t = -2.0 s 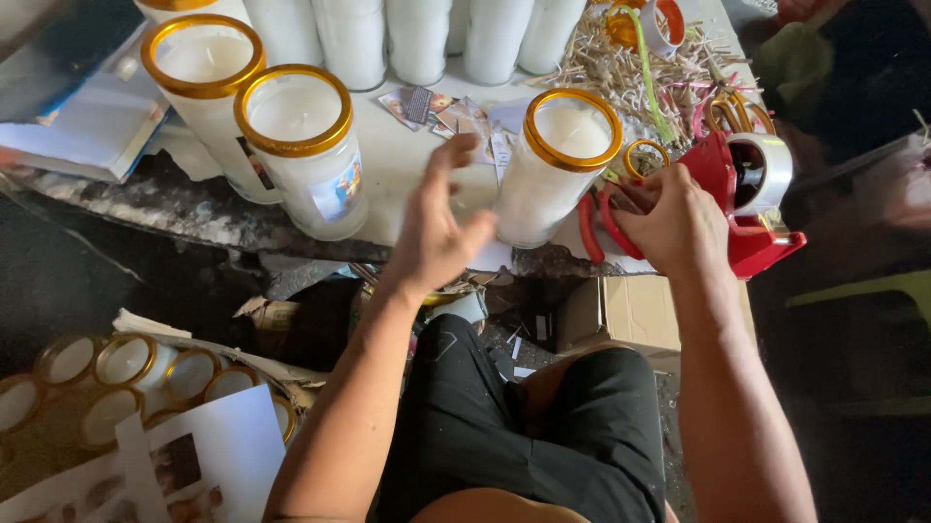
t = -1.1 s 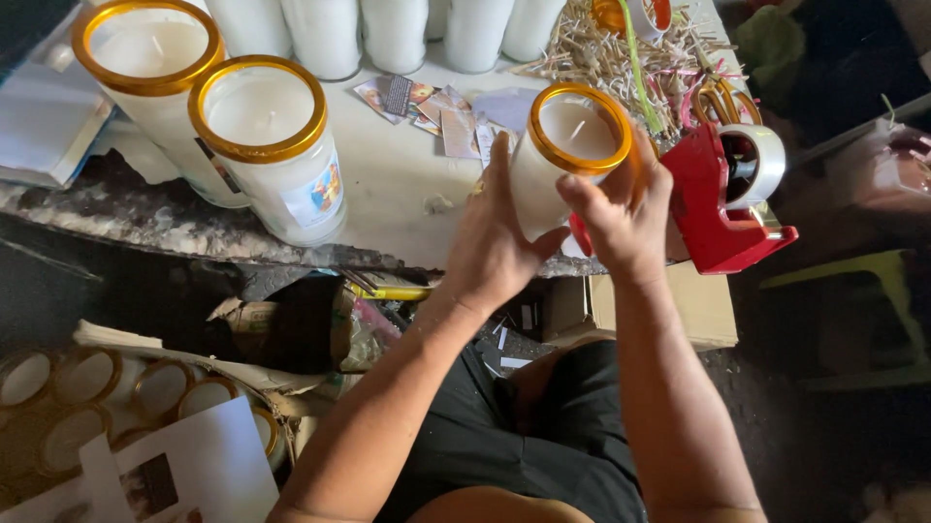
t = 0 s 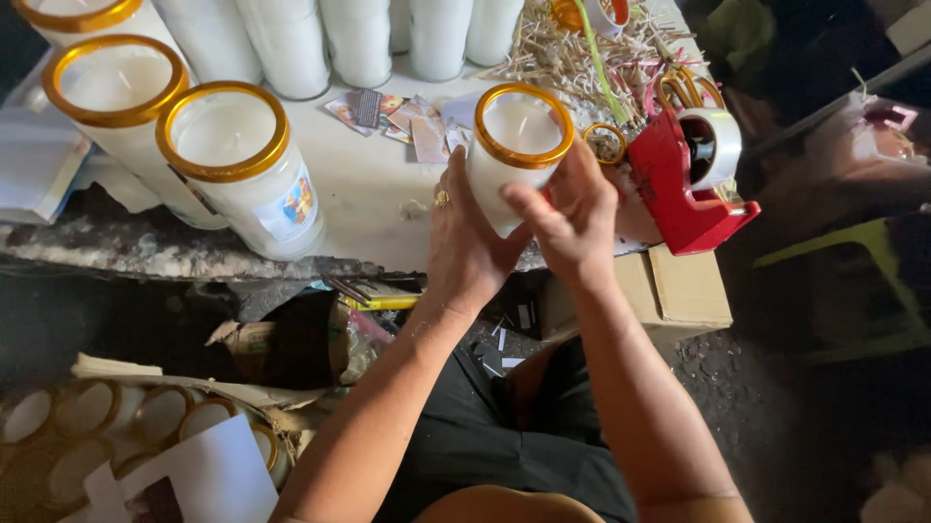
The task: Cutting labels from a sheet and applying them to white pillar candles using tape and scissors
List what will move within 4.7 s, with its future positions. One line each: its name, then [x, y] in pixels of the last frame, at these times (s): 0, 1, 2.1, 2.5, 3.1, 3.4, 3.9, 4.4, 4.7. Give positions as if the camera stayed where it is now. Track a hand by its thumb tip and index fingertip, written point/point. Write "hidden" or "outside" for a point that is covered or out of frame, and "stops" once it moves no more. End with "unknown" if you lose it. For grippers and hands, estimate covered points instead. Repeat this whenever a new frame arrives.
left hand: [533, 219]/[460, 146] [530, 217]/[455, 149] [528, 223]/[455, 156] [531, 219]/[456, 151] [532, 227]/[465, 151] [532, 226]/[478, 130] [525, 232]/[442, 124] [475, 202]/[423, 156] [462, 339]/[459, 328]
right hand: [499, 190]/[547, 112] [507, 204]/[540, 120] [523, 190]/[549, 110] [530, 205]/[578, 129] [523, 195]/[566, 128] [522, 237]/[594, 160] [501, 368]/[498, 338] [490, 376]/[486, 357] [491, 386]/[483, 360]

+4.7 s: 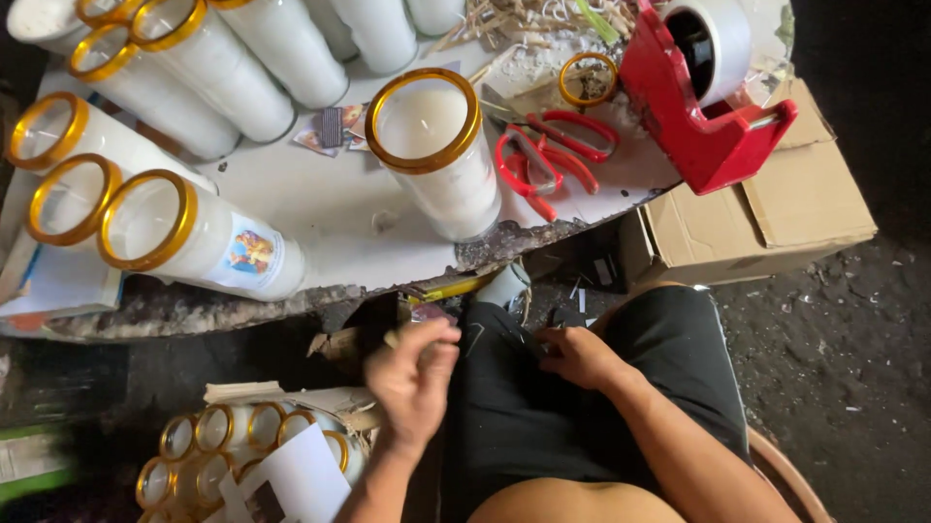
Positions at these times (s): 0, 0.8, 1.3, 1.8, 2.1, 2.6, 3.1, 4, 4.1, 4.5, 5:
white glass candle with gold rim: [439, 155] [439, 155] [448, 148] [464, 272] [470, 292] [440, 311] [453, 301] [441, 309] [430, 305] [376, 257] [332, 179]
left hand: [443, 348]/[447, 334] [459, 262]/[380, 206] [486, 213]/[388, 131] [438, 294]/[448, 226] [435, 301]/[452, 240] [413, 325]/[427, 262] [486, 362]/[443, 278] [469, 336]/[426, 270] [471, 337]/[423, 272] [440, 291]/[338, 236] [389, 214]/[286, 165]
right hand: [544, 365]/[533, 339] [510, 332]/[508, 310] [528, 291]/[530, 267] [525, 305]/[501, 262] [498, 356]/[499, 274] [499, 389]/[516, 286] [482, 382]/[530, 282] [487, 369]/[500, 282] [475, 365]/[484, 288] [492, 362]/[487, 361] [454, 155]/[470, 153]

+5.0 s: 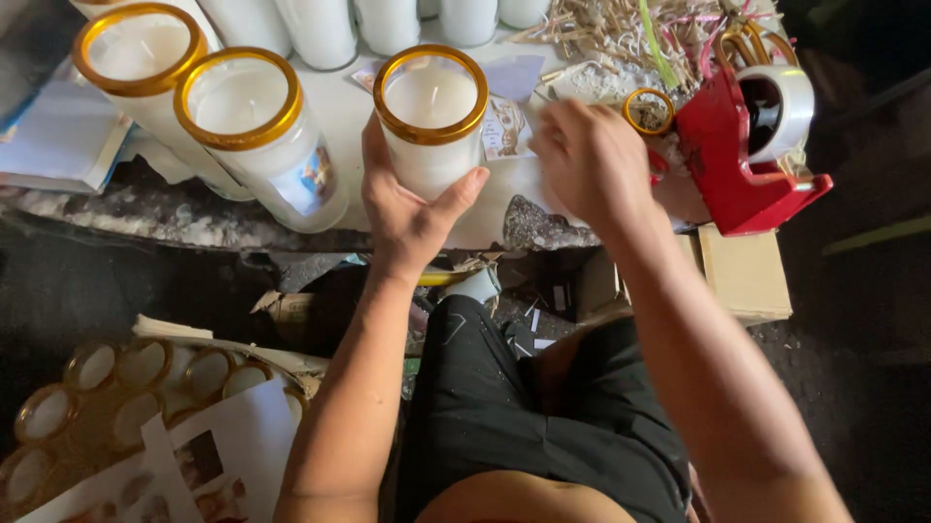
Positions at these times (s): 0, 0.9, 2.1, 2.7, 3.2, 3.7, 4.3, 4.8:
white glass candle with gold rim: [432, 123] [427, 163] stops
small printed paper label: [505, 128] [522, 225] [490, 261] [477, 256] [484, 255] [481, 250] [499, 252] [497, 253]
red-handled scissors: [605, 147] [605, 147] [605, 147] [605, 147] [592, 140] [613, 290] [576, 341] [572, 336]
left hand: [480, 175]/[389, 94] [513, 257]/[482, 221] [517, 263]/[508, 252] [493, 270]/[493, 259] [502, 270]/[505, 262] [508, 268]/[499, 251] [517, 270]/[513, 263] [520, 271]/[517, 268]
right hand: [534, 141]/[550, 143] [544, 230]/[537, 187] [538, 251]/[539, 249] [610, 169]/[604, 151] [586, 169]/[583, 120] [607, 318]/[601, 267] [578, 379]/[552, 315] [569, 378]/[554, 320]

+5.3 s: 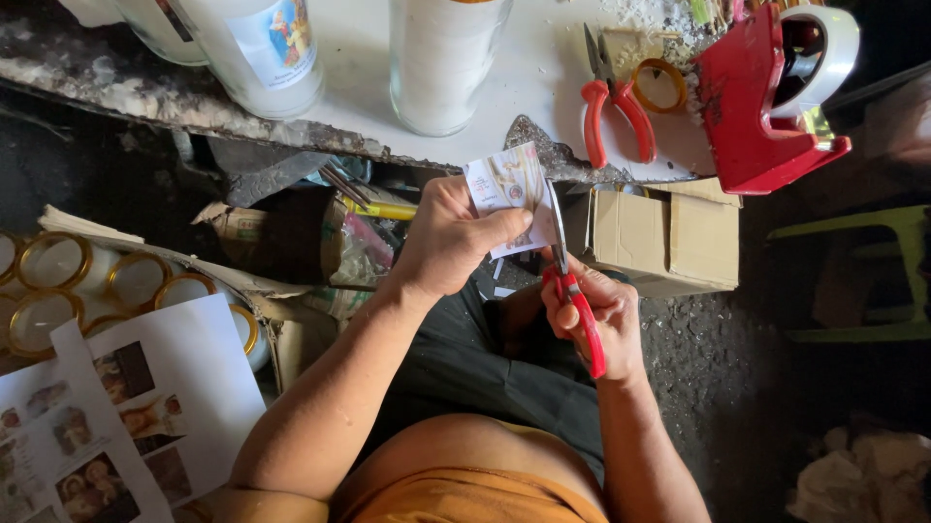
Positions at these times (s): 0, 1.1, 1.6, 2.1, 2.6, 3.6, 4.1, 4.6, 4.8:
white glass candle with gold rim: [444, 58] [444, 58] [444, 58] [466, 284] [436, 290] [457, 284] [463, 295] stops
small printed paper label: [511, 196] [487, 206] [540, 235] [591, 251] [452, 308] [441, 301] stops
red-handled scissors: [569, 286] [617, 35] stops
left hand: [527, 221]/[529, 217] [525, 230]/[520, 235] [488, 102]/outside [444, 344]/[434, 261] [432, 308]/[422, 276] [435, 324]/[441, 284] [432, 325]/[437, 288] stops
right hand: [562, 317]/[549, 255] [515, 233]/[526, 199] [562, 241]/[559, 241] [599, 260]/[605, 264] [476, 297]/[490, 284] [618, 246]/[636, 220] [845, 113]/[832, 122] [852, 113]/[878, 92] [851, 163]/[880, 125]

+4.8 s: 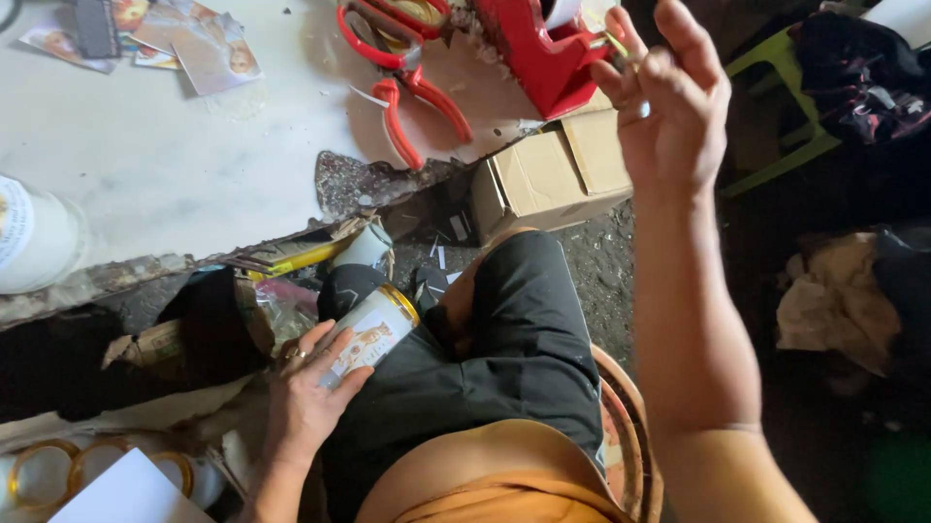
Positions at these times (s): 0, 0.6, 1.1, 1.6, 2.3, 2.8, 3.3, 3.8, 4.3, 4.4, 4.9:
white glass candle with gold rim: [367, 333] [366, 330] [358, 332] [352, 333] [350, 333] stops
small printed paper label: [365, 341] [368, 338] [363, 345] [363, 345] [370, 346] [351, 336] [346, 331] [344, 341] [347, 340] stops
strip of clear tape: [614, 46] [574, 139] [554, 187] [399, 312] [379, 317] [371, 315] [365, 309] hidden hidden hidden hidden
left hand: [365, 368]/[348, 334] [367, 365]/[349, 333] [370, 367]/[352, 329] [374, 368]/[352, 334] [373, 365]/[356, 335] [364, 360]/[336, 327] [358, 358]/[326, 320] [351, 356]/[331, 321] [354, 362]/[329, 332] [356, 360]/[328, 329] [353, 358]/[323, 328]

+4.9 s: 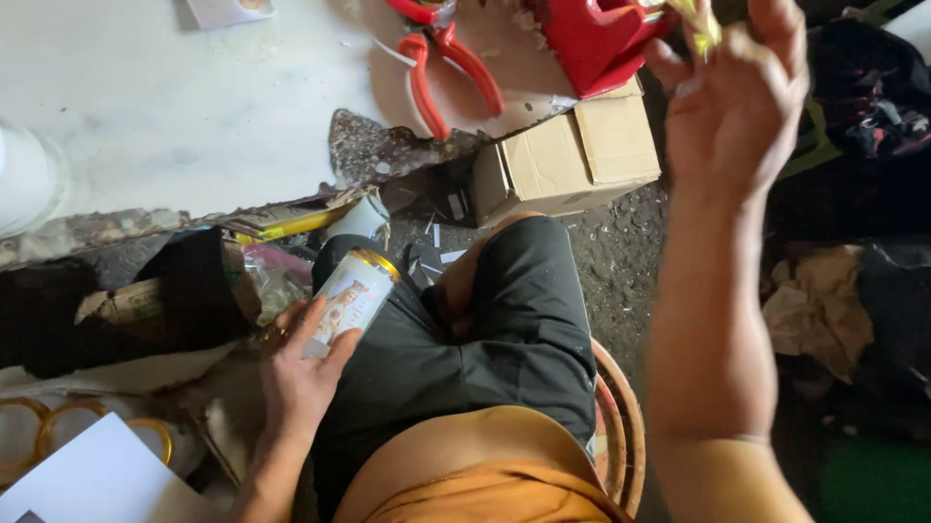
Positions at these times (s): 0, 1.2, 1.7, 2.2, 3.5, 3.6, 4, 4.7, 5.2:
white glass candle with gold rim: [349, 302] [359, 297] [341, 297] [349, 300] [344, 299] [345, 298] [361, 304] [369, 312] [334, 326]
small printed paper label: [343, 308] [354, 311] [340, 315] [347, 307] [331, 302] [333, 299] [360, 308] [378, 324] [346, 360]
strip of clear tape: [698, 29] [419, 257] [356, 286] [354, 311] [327, 310] [329, 309] hidden hidden hidden
left hand: [352, 333]/[322, 301] [391, 323]/[369, 287] [386, 326]/[360, 296] [331, 302]/[328, 300] [296, 305]/[303, 302] [293, 304]/[301, 300] [322, 318]/[331, 323] [362, 327]/[362, 313] [371, 373]/[327, 300]
right hand: [722, 42]/[758, 3] [417, 260]/[427, 232] [358, 293]/[369, 270] [370, 327]/[380, 309] [375, 309]/[387, 268] [362, 313]/[383, 251] [399, 260]/[388, 267] [390, 270]/[405, 274] [411, 257]/[388, 223]

